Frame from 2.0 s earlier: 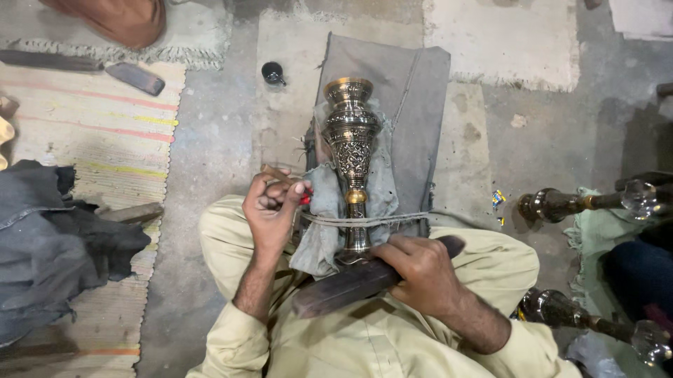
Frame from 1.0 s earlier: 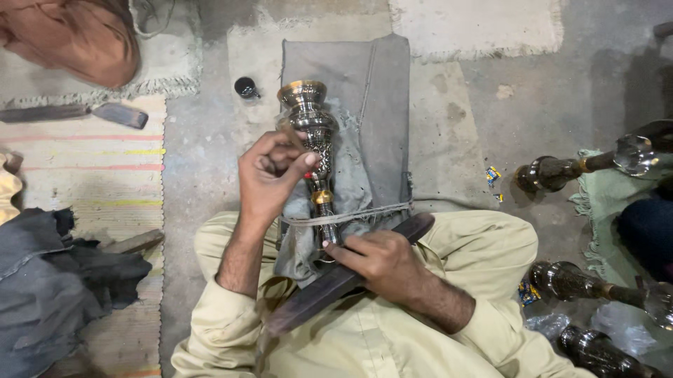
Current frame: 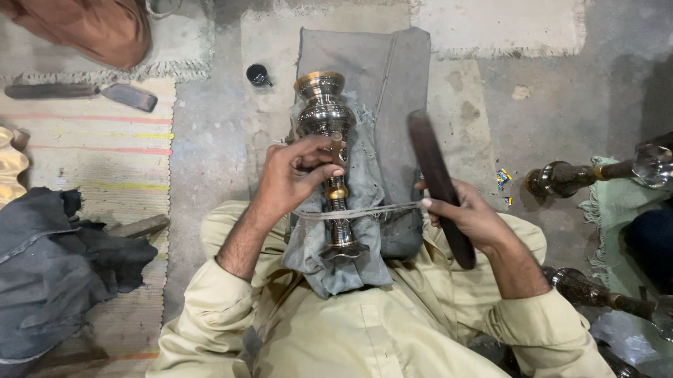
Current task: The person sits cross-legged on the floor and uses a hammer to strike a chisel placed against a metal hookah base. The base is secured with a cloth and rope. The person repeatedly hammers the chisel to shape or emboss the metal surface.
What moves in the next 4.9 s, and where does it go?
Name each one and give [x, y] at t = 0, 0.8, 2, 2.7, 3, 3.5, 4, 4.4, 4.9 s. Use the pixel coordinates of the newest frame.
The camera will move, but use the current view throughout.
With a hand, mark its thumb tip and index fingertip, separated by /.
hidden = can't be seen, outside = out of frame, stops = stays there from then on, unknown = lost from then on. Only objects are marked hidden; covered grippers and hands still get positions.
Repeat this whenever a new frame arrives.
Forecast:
dark wooden mallet stick: [442, 189] [448, 127] [438, 120] [428, 104] [413, 87] [429, 61] [429, 126] [443, 155] [464, 160]
small chisel with red band: [338, 153] [342, 153] [331, 157] [327, 158] [328, 161] [325, 158] [293, 143] [347, 158] [351, 163]
left hand: [339, 170]/[338, 140] [342, 171]/[339, 141] [329, 172]/[321, 146] [328, 173]/[325, 144] [327, 174]/[324, 145] [325, 172]/[318, 147] [305, 158]/[295, 131] [349, 175]/[349, 148] [344, 177]/[349, 150]
right hand: [422, 204]/[416, 189] [445, 129]/[439, 114] [430, 131]/[434, 117] [426, 109]/[422, 95] [421, 99]/[419, 84] [423, 82]/[436, 67] [426, 155]/[439, 138] [433, 178]/[449, 158] [464, 164]/[459, 143]

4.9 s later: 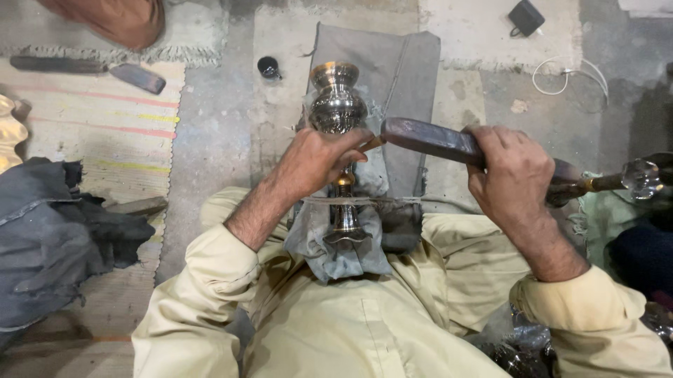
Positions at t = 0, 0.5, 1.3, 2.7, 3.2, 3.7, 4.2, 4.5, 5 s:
dark wooden mallet stick: [475, 150] [477, 145] [467, 135] [467, 101] [446, 93] [459, 106] [360, 244] [377, 224] [442, 195]
small chisel with red band: [368, 146] [362, 146] [355, 146] [326, 152] [321, 151] [307, 142] [287, 180] [296, 175] [356, 141]
left hand: [360, 159]/[368, 133] [352, 160]/[368, 137] [340, 153]/[355, 134] [332, 152]/[337, 141] [330, 155]/[329, 143] [318, 149]/[316, 135] [297, 185]/[289, 173] [304, 181]/[299, 164] [354, 162]/[356, 133]
right hand: [474, 155]/[473, 133] [478, 148]/[472, 129] [465, 142]/[459, 122] [437, 98]/[426, 93] [421, 91]/[413, 91] [430, 113]/[427, 102] [379, 251]/[368, 226] [371, 245]/[368, 225] [431, 205]/[423, 192]

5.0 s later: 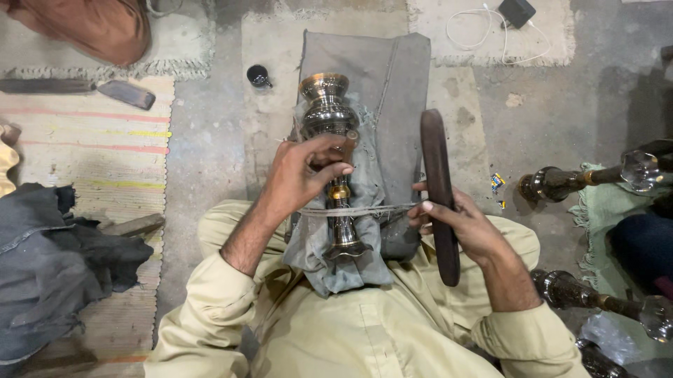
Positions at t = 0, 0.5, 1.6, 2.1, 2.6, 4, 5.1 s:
dark wooden mallet stick: [441, 196] [442, 127] [457, 127] [466, 123] [432, 106] [412, 68] [366, 256]
small chisel with red band: [348, 148] [351, 148] [347, 151] [346, 148] [327, 156] [322, 157] [277, 176]
left hand: [348, 170]/[347, 140] [349, 171]/[347, 142] [347, 169]/[345, 141] [342, 169]/[340, 139] [331, 168]/[322, 144] [324, 172]/[314, 148] [287, 185]/[279, 167]
right hand: [429, 208]/[421, 194] [444, 142]/[447, 128] [454, 129]/[449, 116] [462, 131]/[454, 112] [431, 113]/[424, 98] [417, 83]/[418, 63] [373, 261]/[368, 245]

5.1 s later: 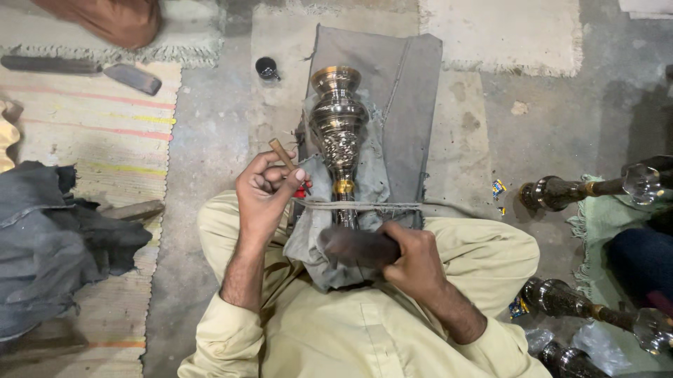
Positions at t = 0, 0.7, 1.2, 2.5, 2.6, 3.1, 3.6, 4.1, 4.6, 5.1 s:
dark wooden mallet stick: [373, 249] [445, 198] [449, 132] [462, 125] [458, 108] [455, 107] [436, 123] [437, 88] [437, 91] [427, 83]
small chisel with red band: [289, 164] [363, 146] [363, 146] [360, 149] [360, 146] [359, 146] [332, 150] [334, 150] [331, 152] [333, 157]
left hand: [299, 174]/[292, 156] [361, 166]/[362, 136] [361, 167]/[358, 137] [358, 166]/[356, 138] [358, 167]/[357, 138] [357, 165]/[357, 134] [336, 165]/[328, 139] [339, 167]/[328, 141] stops
right hand: [380, 254]/[376, 238] [432, 212]/[427, 196] [449, 138]/[456, 127] [457, 126]/[455, 113] [459, 126]/[461, 113] [465, 118]/[463, 107] [429, 137]/[433, 118] [430, 100]/[424, 81] [426, 88]/[423, 81] [429, 100]/[424, 76]

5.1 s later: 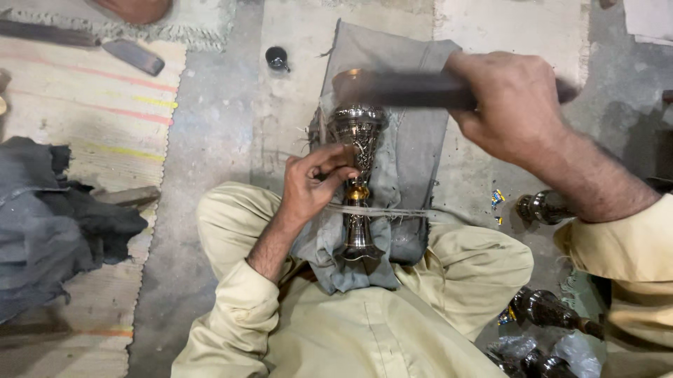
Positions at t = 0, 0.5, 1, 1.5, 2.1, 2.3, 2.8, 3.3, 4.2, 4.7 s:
dark wooden mallet stick: [459, 91] [488, 97] [372, 263] [410, 232] [484, 158] [491, 154] [502, 154] [499, 149] [498, 144] [457, 233]
small chisel with red band: [350, 156] [341, 151] [288, 170] [327, 158] [378, 152] [377, 154] [378, 152] [377, 154] [376, 152] [278, 167]
left hand: [351, 170]/[343, 142] [347, 164]/[341, 145] [299, 178]/[289, 160] [334, 171]/[330, 142] [375, 175]/[375, 142] [374, 175]/[373, 143] [375, 172]/[376, 142] [373, 174]/[376, 142] [371, 171]/[371, 141] [287, 175]/[277, 156]
right hand: [458, 109]/[456, 85] [469, 106]/[459, 96] [377, 269]/[374, 247] [379, 263]/[389, 247] [446, 177]/[455, 163] [471, 159]/[470, 138] [477, 153]/[479, 135] [478, 149]/[479, 134] [480, 147]/[477, 128] [432, 229]/[436, 229]

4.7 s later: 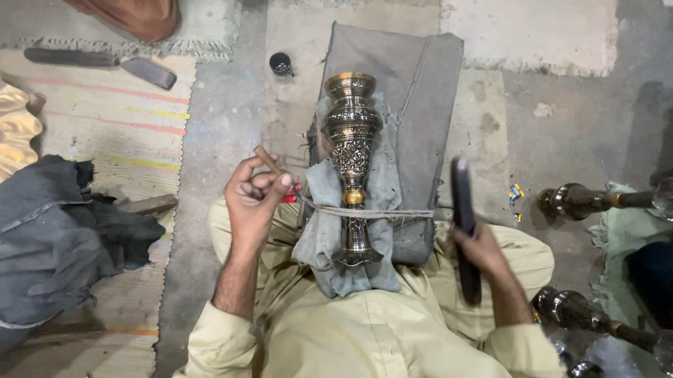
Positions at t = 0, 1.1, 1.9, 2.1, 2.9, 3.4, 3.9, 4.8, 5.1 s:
dark wooden mallet stick: [465, 231] [437, 259] [437, 259] [437, 259] [437, 259] [437, 259] [432, 267] [452, 258] [454, 249]
small chisel with red band: [278, 171] [327, 185] [333, 265] [339, 268] [326, 239] [321, 264] [293, 230] [321, 207] [358, 214]
engraved metal hookah base: [352, 161] [352, 161] [352, 155] [352, 155] [360, 116] [353, 163] stops
grey rope loop: [368, 213] [370, 184] [369, 193] stops
light grey-blue rag: [321, 242] [321, 242] [321, 242] [321, 242] [326, 193] [324, 219] [328, 242] stops
left hand: [286, 179]/[276, 161] [343, 186]/[332, 174] [345, 306]/[343, 240] [337, 310]/[344, 246] [313, 242]/[339, 200] [319, 264]/[332, 243] [288, 229]/[295, 214] [326, 215]/[324, 193] [357, 228]/[360, 201]
right hand: [442, 227]/[447, 227] [391, 193]/[396, 180] [363, 288]/[375, 240] [358, 290]/[372, 241] [361, 217]/[371, 197] [367, 255]/[361, 248] [429, 236]/[432, 227] [438, 259]/[435, 246] [435, 257]/[430, 240]

